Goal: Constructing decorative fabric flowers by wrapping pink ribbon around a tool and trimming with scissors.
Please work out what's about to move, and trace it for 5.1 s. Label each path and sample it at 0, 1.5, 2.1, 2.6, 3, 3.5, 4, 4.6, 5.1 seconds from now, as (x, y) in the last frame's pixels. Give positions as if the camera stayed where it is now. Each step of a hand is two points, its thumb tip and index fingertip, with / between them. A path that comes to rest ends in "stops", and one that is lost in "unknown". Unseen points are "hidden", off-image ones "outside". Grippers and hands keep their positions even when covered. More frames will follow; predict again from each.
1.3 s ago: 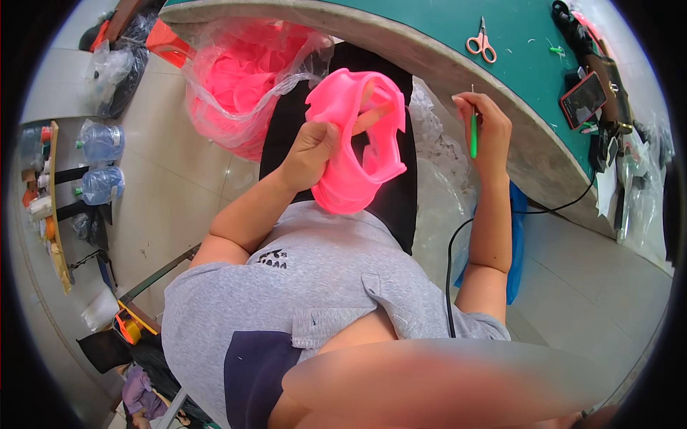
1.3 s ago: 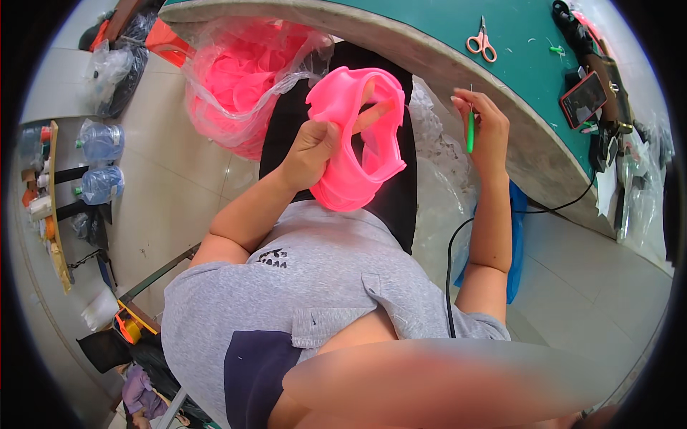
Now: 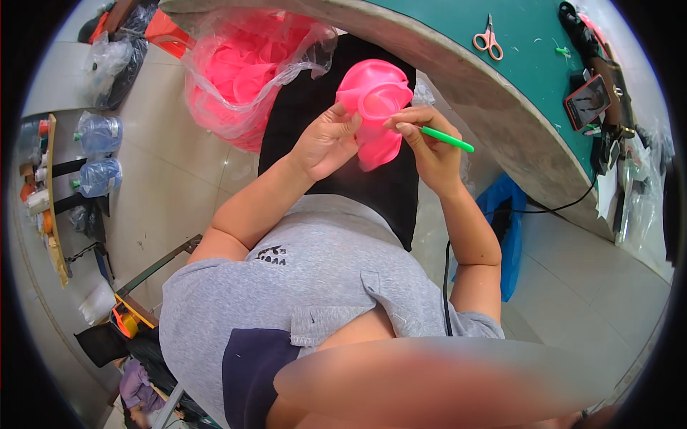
pink silicone piece: (375, 112) (361, 118) (357, 112) (354, 109) (351, 111) (346, 113) (344, 140) (327, 161) (327, 159)
green-handled craft knife: (438, 135) (437, 117) (477, 150) (458, 128) (438, 139) (521, 96) (497, 33) (456, 144) (448, 146)
small pink-handled scissors: (488, 39) (488, 39) (488, 39) (488, 39) (488, 39) (488, 39) (488, 34) (417, 123) (414, 124)
left hand: (354, 113)/(368, 94) (335, 115)/(361, 86) (331, 99)/(340, 39) (378, 128)/(349, 48) (380, 126)/(350, 58) (377, 126)/(356, 73) (367, 115)/(390, 86) (375, 108)/(404, 110) (371, 104)/(402, 105)
right hand: (400, 126)/(395, 117) (415, 99)/(409, 99) (462, 144)/(457, 144) (437, 108)/(433, 97) (411, 123)/(408, 113) (503, 57)/(495, 48) (488, 40)/(501, 42) (430, 134)/(426, 108) (423, 137)/(418, 109)

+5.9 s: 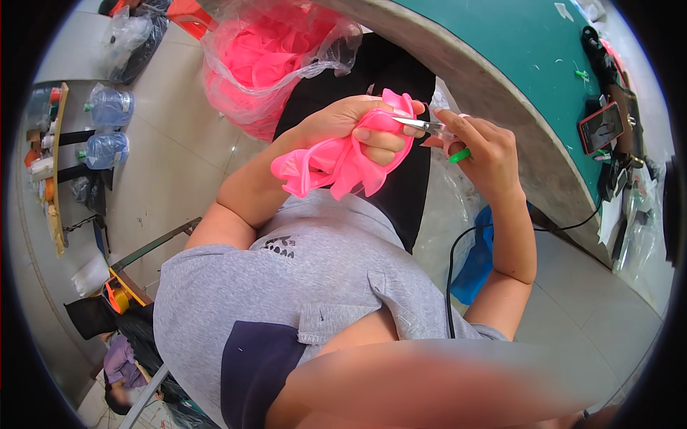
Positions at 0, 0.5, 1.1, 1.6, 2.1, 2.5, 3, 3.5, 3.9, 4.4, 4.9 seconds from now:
pink silicone piece: (343, 156) (344, 157) (344, 160) (345, 161) (346, 163) (347, 165) (360, 163) (359, 165) (359, 167) (367, 168) (383, 151)
green-handled craft knife: (462, 154) (459, 155) (459, 157) (458, 157) (469, 160) (470, 160) (472, 160) (476, 160) (480, 162) (470, 162) (497, 129)
small pink-handled scissors: (433, 128) (429, 129) (426, 130) (425, 131) (435, 135) (438, 134) (445, 134) (445, 133) (448, 134) (441, 133) (480, 109)
left hand: (395, 107)/(423, 109) (398, 110)/(427, 112) (398, 112)/(430, 117) (400, 113)/(428, 119) (404, 123)/(422, 129) (407, 120)/(418, 130) (410, 121)/(412, 122) (409, 125)/(413, 127) (412, 125)/(413, 128) (414, 124)/(413, 124) (407, 106)/(406, 106)
right hand: (447, 138)/(439, 112) (447, 138)/(436, 114) (448, 141)/(432, 115) (447, 144)/(434, 118) (460, 147)/(448, 119) (469, 149)/(452, 117) (480, 140)/(470, 115) (493, 141)/(469, 113) (495, 142)/(470, 111) (482, 139)/(465, 112) (465, 133)/(472, 113)

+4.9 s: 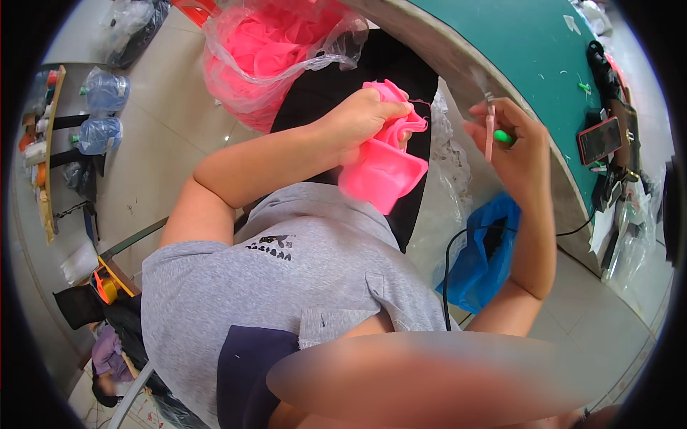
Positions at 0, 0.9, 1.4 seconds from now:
pink silicone piece: (384, 150) (393, 136) (384, 120)
green-handled craft knife: (502, 136) (477, 114) (535, 135)
small pink-handled scissors: (489, 116) (472, 110) (534, 139)
left hand: (412, 106)/(411, 106) (404, 86)/(398, 80) (370, 60)/(381, 46)
right hand: (470, 138)/(478, 119) (427, 120)/(444, 106) (493, 139)/(506, 129)

